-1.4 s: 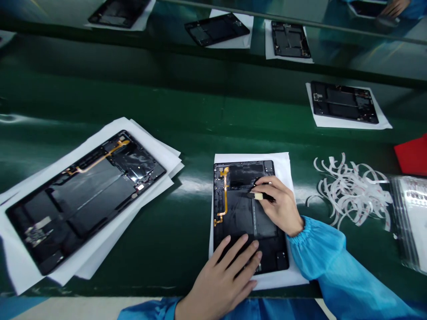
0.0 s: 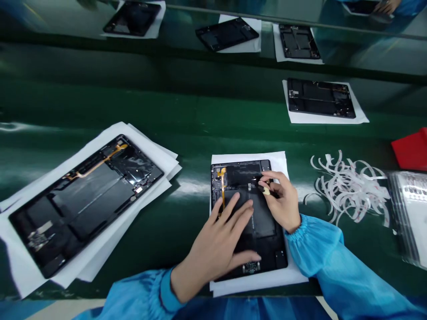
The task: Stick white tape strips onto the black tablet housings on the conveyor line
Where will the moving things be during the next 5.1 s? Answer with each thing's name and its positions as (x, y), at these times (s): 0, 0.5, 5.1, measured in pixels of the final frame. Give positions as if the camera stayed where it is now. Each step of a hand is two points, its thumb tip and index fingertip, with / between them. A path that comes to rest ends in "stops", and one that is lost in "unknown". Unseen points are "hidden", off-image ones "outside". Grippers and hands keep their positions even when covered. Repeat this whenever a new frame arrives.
black tweezers with cream band: (268, 190) (299, 215) (303, 166)
black tablet housing on white sheet: (320, 98) (320, 98) (273, 102)
left hand: (260, 254)/(253, 209) (212, 212)/(209, 206) (252, 97)/(254, 101)
right hand: (264, 189)/(260, 175) (287, 212)/(288, 204) (290, 167)/(283, 171)

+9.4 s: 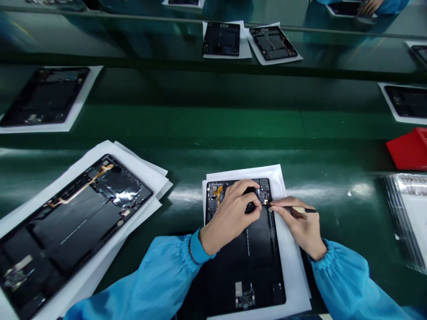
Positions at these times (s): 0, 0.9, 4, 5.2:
black tweezers with cream band: (296, 209) (301, 209) (372, 231) (259, 213)
right hand: (273, 206)/(272, 208) (279, 207)/(280, 207) (364, 229)/(366, 206) (256, 212)/(249, 215)

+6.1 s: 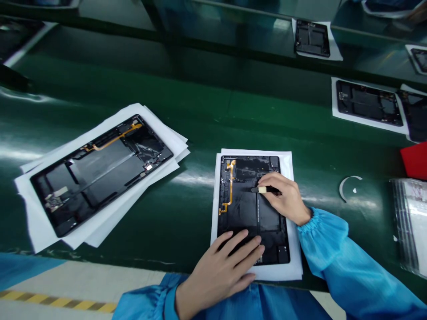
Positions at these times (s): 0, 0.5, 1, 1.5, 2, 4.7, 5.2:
black tweezers with cream band: (264, 189) (264, 190) (265, 190) (263, 191) (275, 181) hidden (324, 191)
black tablet housing on white sheet: (368, 102) (368, 102) (368, 102) (368, 102) (368, 102) hidden (254, 193)
left hand: (257, 274)/(263, 250) (258, 274)/(264, 248) (257, 275)/(263, 248) (258, 274)/(263, 248) (262, 278)/(261, 220) unknown
right hand: (267, 189)/(257, 190) (267, 189)/(257, 190) (266, 190)/(256, 189) (266, 190)/(255, 190) (268, 178)/(269, 178) outside (304, 185)/(300, 176)

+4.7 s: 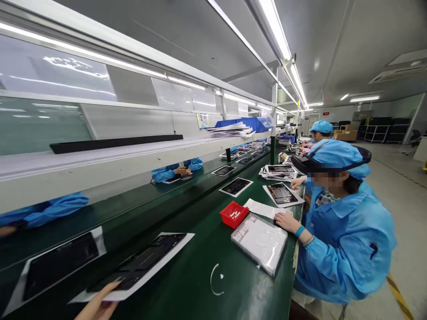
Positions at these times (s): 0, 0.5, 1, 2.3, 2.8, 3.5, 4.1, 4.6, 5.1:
right hand: (249, 227)/(244, 231) outside outside outside outside outside outside outside outside

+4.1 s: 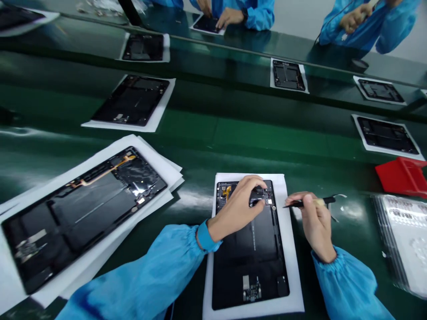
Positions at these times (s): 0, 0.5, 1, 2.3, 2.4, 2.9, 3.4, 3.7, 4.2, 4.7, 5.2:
black tweezers with cream band: (312, 203) (270, 236) outside (352, 239) (362, 250) (276, 223) (267, 213) (261, 214) (258, 213) (258, 214) (261, 214)
curled white tape backing strip: hidden hidden (265, 284) (332, 220) stops
left hand: (259, 198)/(265, 190) (250, 291)/(260, 284) (270, 302)/(275, 308) outside outside (256, 219)/(254, 203) (260, 314)/(260, 281) (258, 306)/(260, 281) (257, 302)/(261, 280) (258, 305)/(259, 278) (258, 302)/(258, 272)
right hand: (306, 195)/(288, 203) (266, 235)/(262, 240) outside/(266, 297) (348, 231)/(344, 211) (357, 236)/(358, 216) (256, 225)/(255, 208) (253, 214)/(252, 214) (257, 212)/(251, 213) (259, 212)/(250, 213) (260, 212)/(249, 214) (261, 212)/(253, 214)

